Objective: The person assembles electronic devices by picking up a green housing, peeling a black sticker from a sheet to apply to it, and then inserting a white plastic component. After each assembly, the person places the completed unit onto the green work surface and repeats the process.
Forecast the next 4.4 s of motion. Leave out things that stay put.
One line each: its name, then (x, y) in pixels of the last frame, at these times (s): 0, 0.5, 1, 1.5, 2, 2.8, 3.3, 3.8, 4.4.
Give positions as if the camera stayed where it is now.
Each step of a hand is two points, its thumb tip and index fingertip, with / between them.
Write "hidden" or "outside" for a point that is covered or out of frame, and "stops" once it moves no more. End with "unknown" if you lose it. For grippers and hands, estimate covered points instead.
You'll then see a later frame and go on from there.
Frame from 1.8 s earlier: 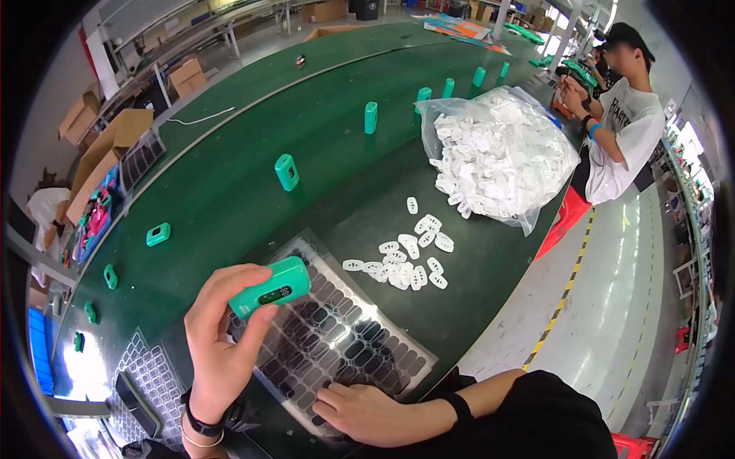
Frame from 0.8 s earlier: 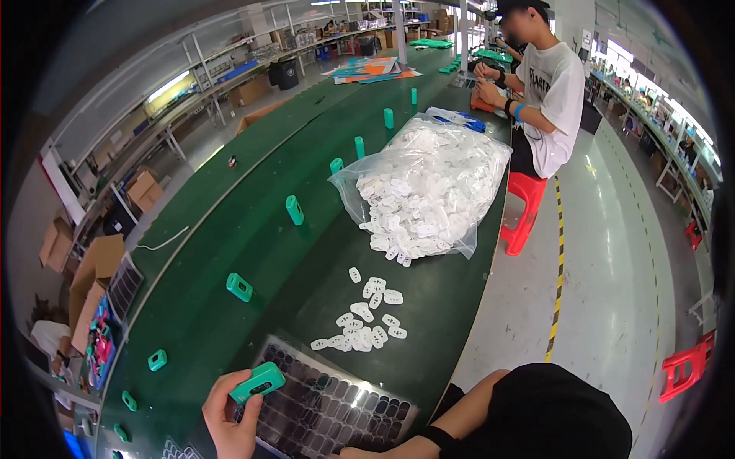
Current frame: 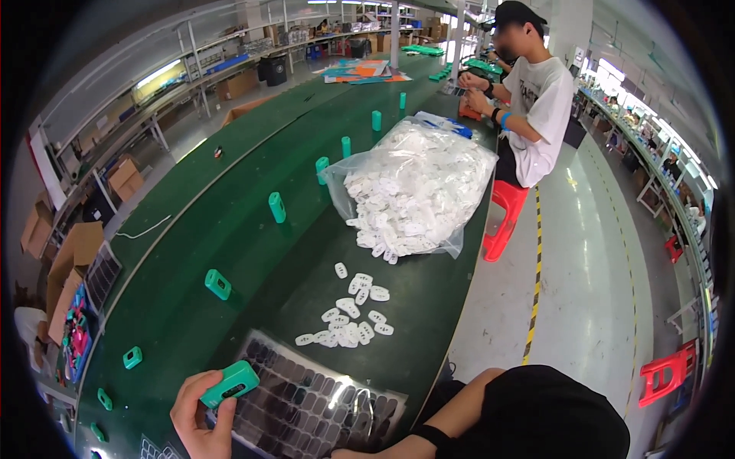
green device housing: (230, 384) (230, 395) (232, 397) (221, 398) (202, 367) (213, 371) (209, 382) (260, 400) (281, 377)
black oval sticker: hidden hidden hidden hidden (220, 360) (218, 381) (215, 385) (246, 389) (273, 391)
left hand: (231, 404)/(214, 376) (235, 414)/(213, 389) (239, 417)/(222, 395) (234, 420)/(209, 394) (218, 385)/(185, 350) (230, 390)/(201, 359) (219, 395)/(189, 369) (259, 420)/(259, 398) (295, 383)/(280, 363)
right hand: outside outside outside outside (238, 353)/(206, 353) (228, 372)/(217, 369) (223, 382)/(209, 360) (298, 311)/(273, 307) (355, 270)/(350, 261)

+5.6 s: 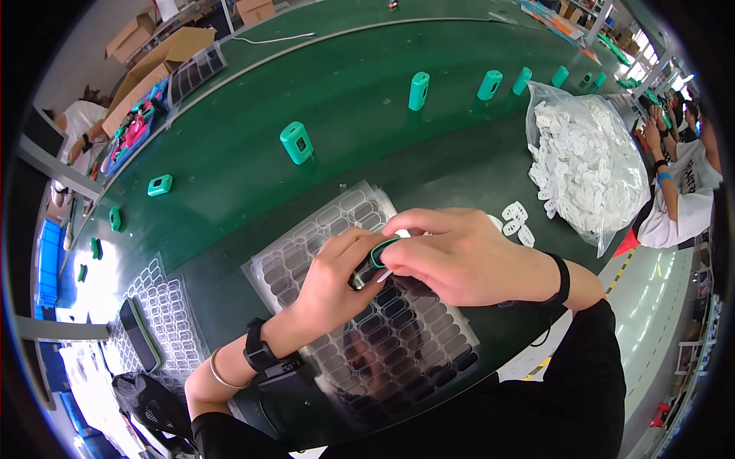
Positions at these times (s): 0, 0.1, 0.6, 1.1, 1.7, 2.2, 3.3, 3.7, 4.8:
green device housing: (378, 257) (379, 257) (381, 253) (380, 260) (382, 252) (385, 267) (165, 196) stops
clear sticker backing sheet: (362, 304) (362, 304) (362, 304) (362, 304) (362, 304) (362, 304) (322, 336) (249, 341) (206, 359)
white plastic insert: (385, 274) (384, 277) (408, 197) (391, 259) (386, 251) hidden hidden hidden hidden
left hand: (383, 274)/(384, 247) (381, 277)/(388, 241) (380, 264)/(388, 234) (378, 269)/(388, 236) (380, 269)/(384, 235) (382, 277)/(389, 244) (344, 441)/(310, 370) (257, 418)/(213, 372) (247, 187)/(218, 137)
right hand: (406, 266)/(399, 258) (407, 269)/(394, 262) (430, 191)/(429, 185) (409, 251)/(404, 246) (421, 255)/(406, 245) (416, 260)/(389, 258) (389, 362)/(349, 320) (268, 390)/(226, 348) (380, 204)/(375, 188)

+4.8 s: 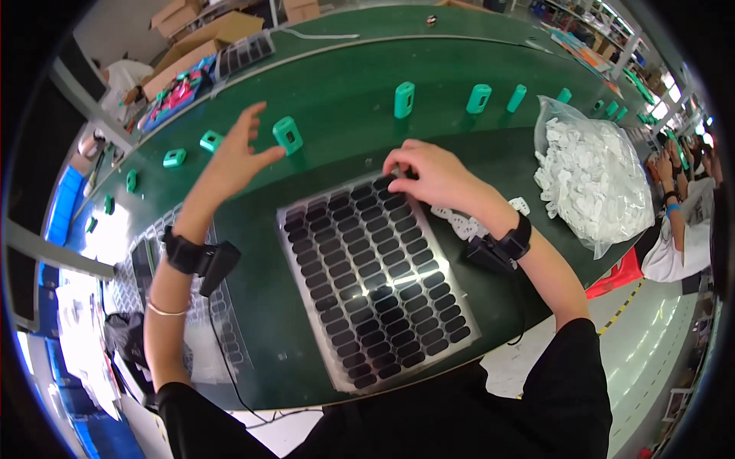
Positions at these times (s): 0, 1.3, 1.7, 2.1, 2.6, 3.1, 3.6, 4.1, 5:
green device housing: (287, 135) (305, 195) (311, 205) (312, 211) (311, 209) (314, 223) (315, 230) (313, 233) hidden
black oval sticker: (394, 176) hidden hidden hidden hidden hidden (349, 235) (348, 238) hidden
left hand: (280, 152)/(262, 107) (301, 194)/(302, 179) (317, 217)/(311, 189) (318, 225)/(311, 191) (320, 224)/(312, 190) (315, 235)/(308, 209) (314, 240)/(309, 207) (312, 241)/(310, 210) (338, 248)/(344, 228)
right hand: (395, 185)/(393, 171) (361, 204)/(362, 190) (346, 222)/(349, 214) (346, 225)/(353, 222) (347, 229)/(357, 222) (356, 243)/(349, 216) (353, 242)/(355, 217) (341, 249)/(354, 215) (446, 227)/(449, 204)

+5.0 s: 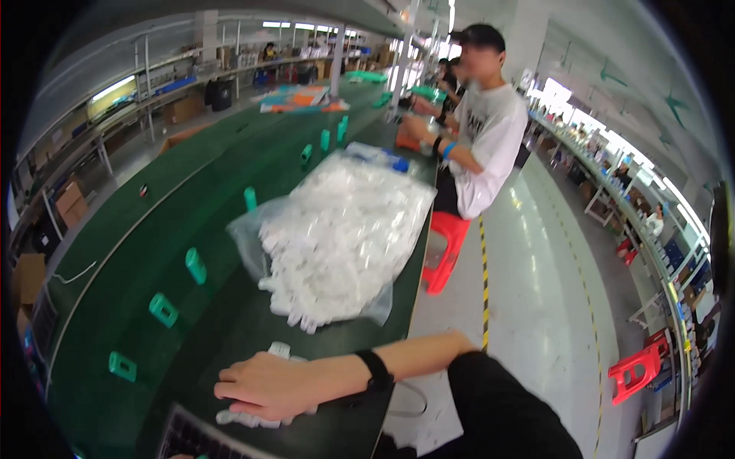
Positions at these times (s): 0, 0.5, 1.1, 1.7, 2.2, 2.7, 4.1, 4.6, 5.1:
white plastic insert: hidden hidden hidden (250, 345) (243, 323) (251, 308) (214, 452) hidden hidden
left hand: outside outside outside outside outside outside/(191, 447) (231, 455)/(212, 443) stops
right hand: (241, 415)/(227, 396) (271, 397)/(256, 391) (253, 367)/(255, 364) (253, 347)/(249, 344) (247, 318)/(242, 313) (261, 303)/(256, 299) (244, 453)/(240, 448) outside/(227, 458) (236, 454)/(232, 449)

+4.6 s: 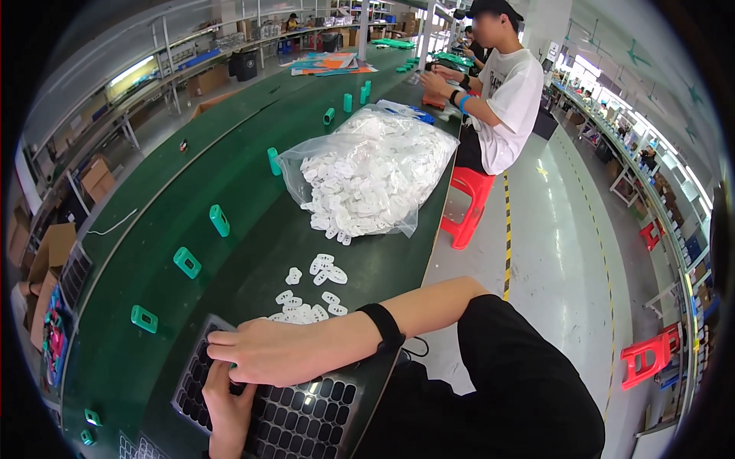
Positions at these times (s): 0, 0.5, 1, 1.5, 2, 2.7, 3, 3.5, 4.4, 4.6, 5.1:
green device housing: (235, 379) (240, 373) (106, 350) (111, 311) (102, 323) stops
green device housing: (144, 319) (144, 319) (144, 319) (144, 319) (144, 319) (136, 345) (160, 341) (160, 332) (196, 336) (187, 336) (207, 344)
black oval sticker: hidden hidden (108, 352) hidden hidden (97, 327) stops
black oval sticker: hidden hidden hidden hidden hidden (224, 343) (230, 341) (221, 340) (196, 337) (188, 340) hidden
left hand: (255, 378)/(239, 361) (258, 377)/(242, 365) (116, 358)/(89, 336) (102, 309)/(103, 311) (140, 292)/(124, 270) (141, 353)/(130, 334) (167, 351)/(141, 317) (157, 338)/(135, 320) (201, 350)/(178, 320) (192, 351)/(168, 320) (206, 357)/(199, 334)
right hand: (259, 377)/(254, 370) (263, 368)/(259, 362) (252, 375)/(244, 365) (239, 378)/(229, 366) (241, 354)/(236, 341) (237, 345)/(225, 335) (241, 338)/(228, 333) (234, 341)/(230, 335) (207, 331)/(193, 317) (194, 336)/(184, 313) (230, 329)/(210, 303)

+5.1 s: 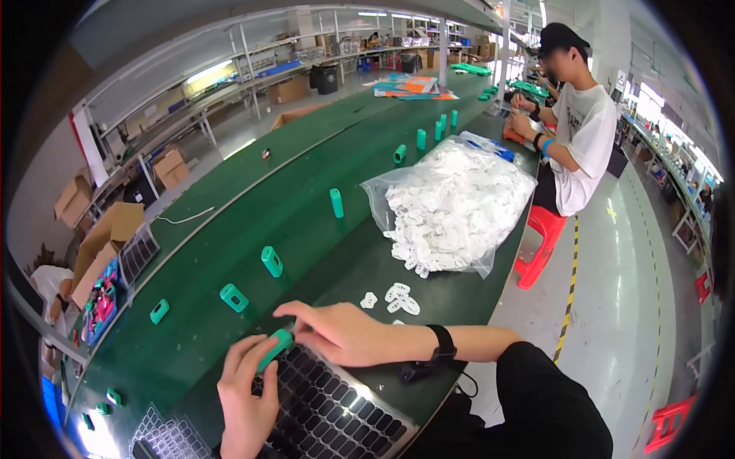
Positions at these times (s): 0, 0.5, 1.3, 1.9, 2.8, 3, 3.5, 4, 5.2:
green device housing: (273, 349) (296, 370) (317, 370) (324, 368) (156, 321) (161, 307) (166, 315) stops
green device housing: (233, 297) (233, 297) (233, 297) (233, 297) (233, 297) (233, 297) (233, 297) (233, 297) (272, 332)
black oval sticker: hidden hidden (303, 384) (309, 383) (158, 318) (163, 306) (165, 313) stops
left hand: (269, 361)/(269, 340) (289, 380)/(288, 350) (332, 377)/(324, 354) (333, 374)/(328, 351) (145, 293)/(135, 275) (161, 300)/(156, 290) (169, 301)/(147, 287) outside/(221, 433) (280, 342)/(255, 300)
right hand: (299, 340)/(285, 313) (324, 346)/(325, 340) (331, 361)/(324, 357) (367, 356)/(344, 362) (321, 355)/(309, 347) (309, 355)/(302, 342) (309, 351)/(304, 343) (309, 368)/(307, 354) (314, 309)/(306, 301)

